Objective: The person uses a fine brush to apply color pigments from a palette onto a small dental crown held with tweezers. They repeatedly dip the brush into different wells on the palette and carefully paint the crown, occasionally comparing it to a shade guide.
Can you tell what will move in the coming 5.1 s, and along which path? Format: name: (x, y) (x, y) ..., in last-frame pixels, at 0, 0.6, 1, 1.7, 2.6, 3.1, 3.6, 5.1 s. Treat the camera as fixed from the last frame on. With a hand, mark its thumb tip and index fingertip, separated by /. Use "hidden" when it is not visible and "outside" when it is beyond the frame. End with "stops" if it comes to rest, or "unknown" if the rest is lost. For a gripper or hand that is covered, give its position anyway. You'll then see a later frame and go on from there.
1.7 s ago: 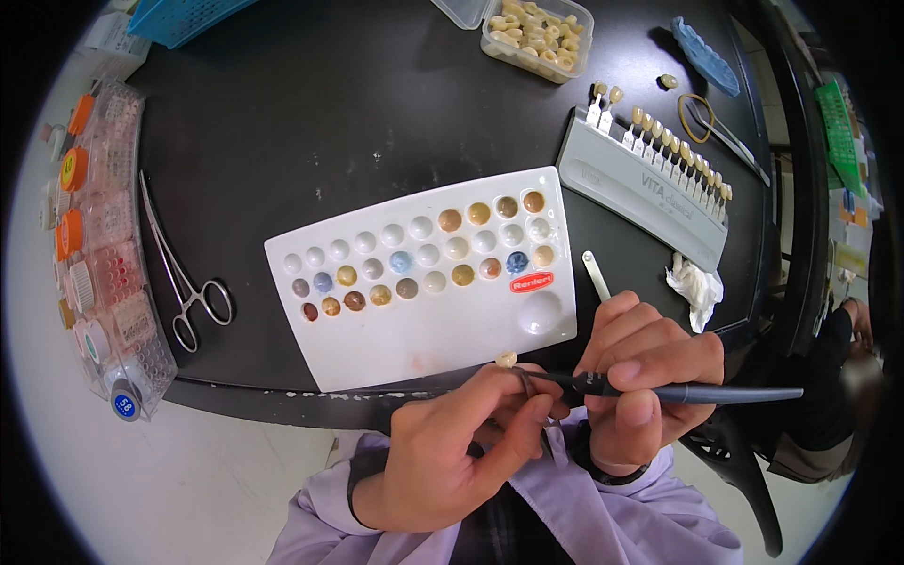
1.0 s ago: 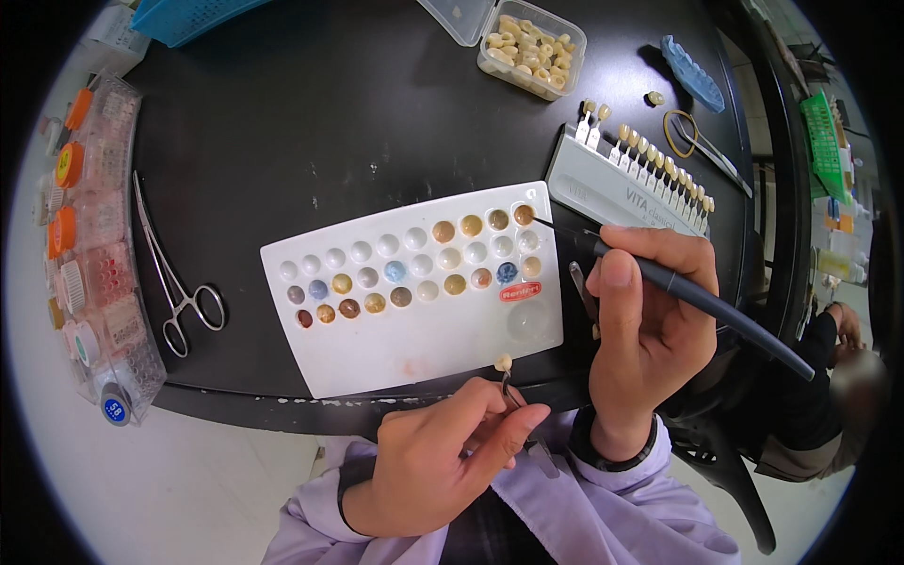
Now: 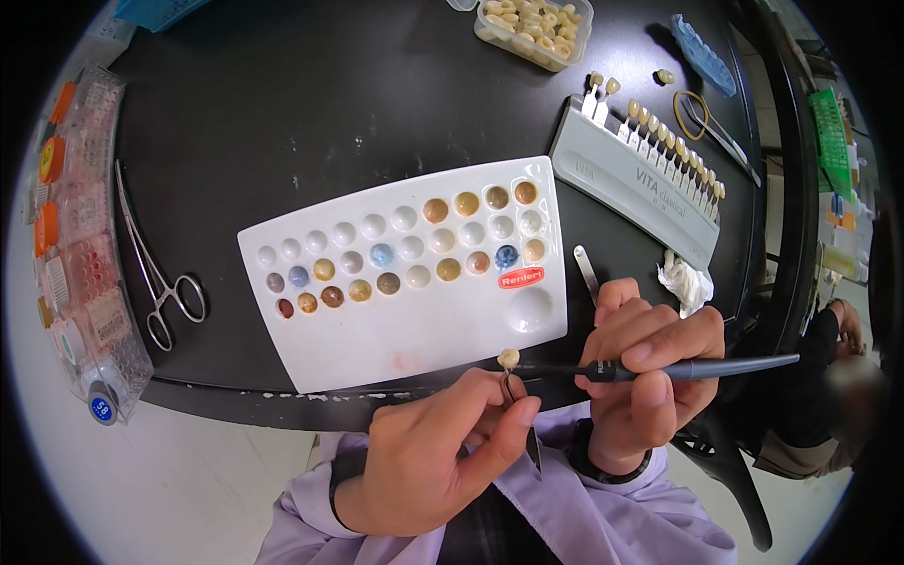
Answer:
dark blue fine brush: (664, 370) (668, 384) (666, 383) (671, 390) (725, 282) (680, 362) (679, 359) (706, 370)
curved metal tweezers: (525, 421) (524, 421) (521, 423) (523, 423) hidden hidden hidden (536, 442)
small ivory dental crown: (508, 359) (508, 358) (498, 365) (499, 363) (496, 357) (506, 343) (509, 341) (496, 390)
right hand: (654, 383)/(657, 347) (645, 397)/(656, 359) (635, 399)/(647, 361) (641, 407)/(659, 367) (712, 283)/(703, 243) (652, 372)/(651, 335) (646, 361)/(647, 332) (740, 386)/(699, 339)

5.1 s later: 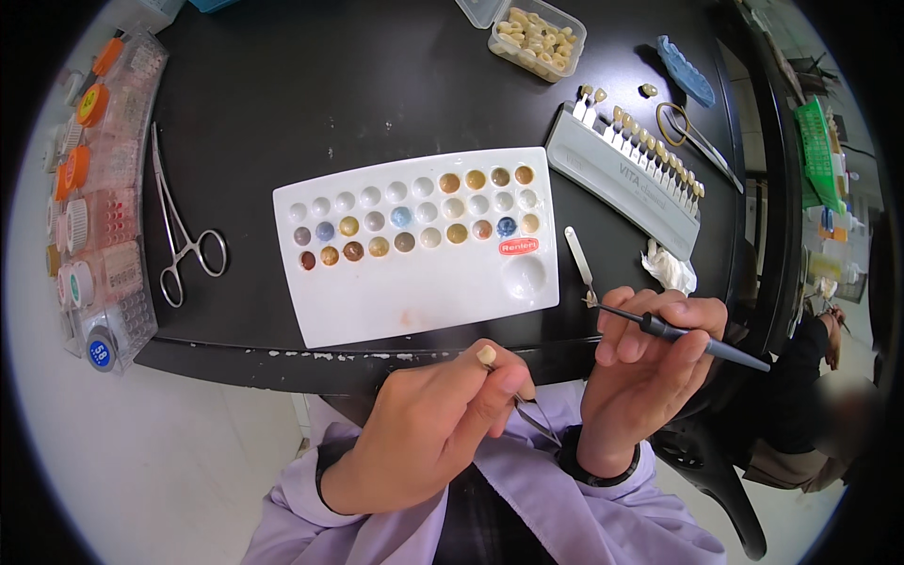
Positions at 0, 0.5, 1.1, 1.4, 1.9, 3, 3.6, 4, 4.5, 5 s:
dark blue fine brush: (681, 335) (617, 453) (634, 478) (610, 388) (579, 397) (584, 403) (633, 353) (633, 385) (663, 319) (659, 247)
curved metal tweezers: (523, 407) (522, 439) (479, 453) (450, 431) (443, 404) (451, 407) (468, 407) (479, 387) (476, 380) (476, 374)
small ivory dental crown: (486, 355) (468, 385) (476, 346) (458, 319) (448, 300) (457, 301) (485, 312) (498, 307) (495, 283) (493, 290)
left hand: (514, 369)/(506, 390) (519, 416)/(519, 422) (448, 397)/(483, 454) (426, 351)/(444, 431) (419, 329)/(441, 412) (421, 333)/(457, 411) (459, 344)/(486, 388) (473, 354)/(496, 383) (464, 341)/(505, 371) (463, 349)/(497, 382)
right hand: (715, 348)/(672, 307) (559, 479)/(599, 443) (616, 533)/(621, 467) (590, 391)/(599, 358) (522, 385)/(561, 360) (526, 385)/(568, 366) (620, 356)/(624, 319) (616, 382)/(635, 354) (647, 311)/(643, 262) (589, 214)/(596, 200)

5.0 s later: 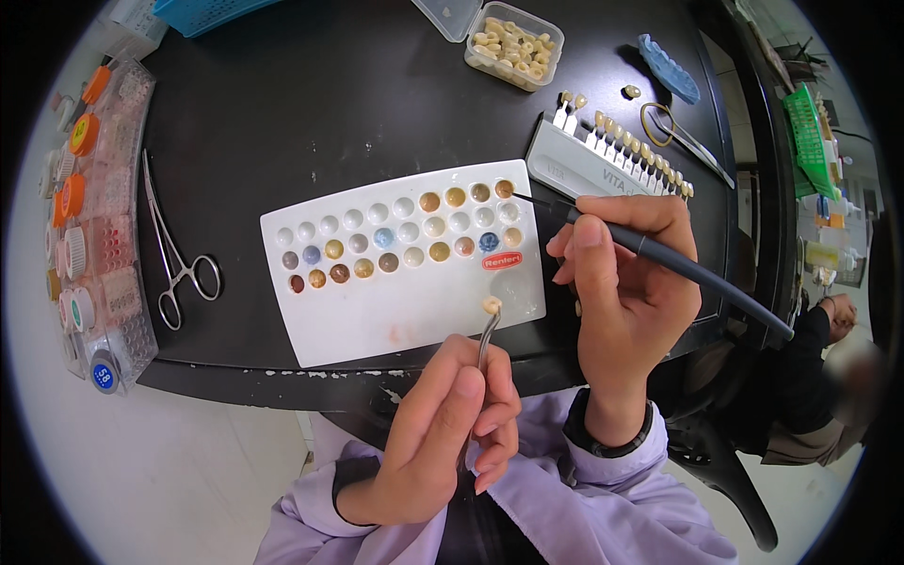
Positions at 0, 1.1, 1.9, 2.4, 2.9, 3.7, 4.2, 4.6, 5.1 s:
dark blue fine brush: (655, 250) (629, 349) (622, 357) (622, 357) (620, 361) (622, 352) (645, 310) (635, 349) (664, 252)
curved metal tweezers: (479, 388) (474, 383) (474, 380) (478, 381) (481, 381) (474, 382) (471, 392) (462, 396) (458, 400)
left hand: (464, 364)/(500, 395) (455, 355)/(494, 391) (471, 355)/(495, 383) (475, 363)/(509, 372) (481, 366)/(511, 370) (470, 367)/(507, 374) (459, 358)/(494, 391) (450, 357)/(481, 402) (440, 358)/(467, 411)
right hand: (583, 222)/(590, 207) (598, 345)/(612, 318) (576, 351)/(601, 325) (576, 352)/(600, 324) (567, 356)/(594, 330) (573, 350)/(598, 320) (624, 304)/(635, 282) (608, 337)/(623, 311) (628, 228)/(622, 210)

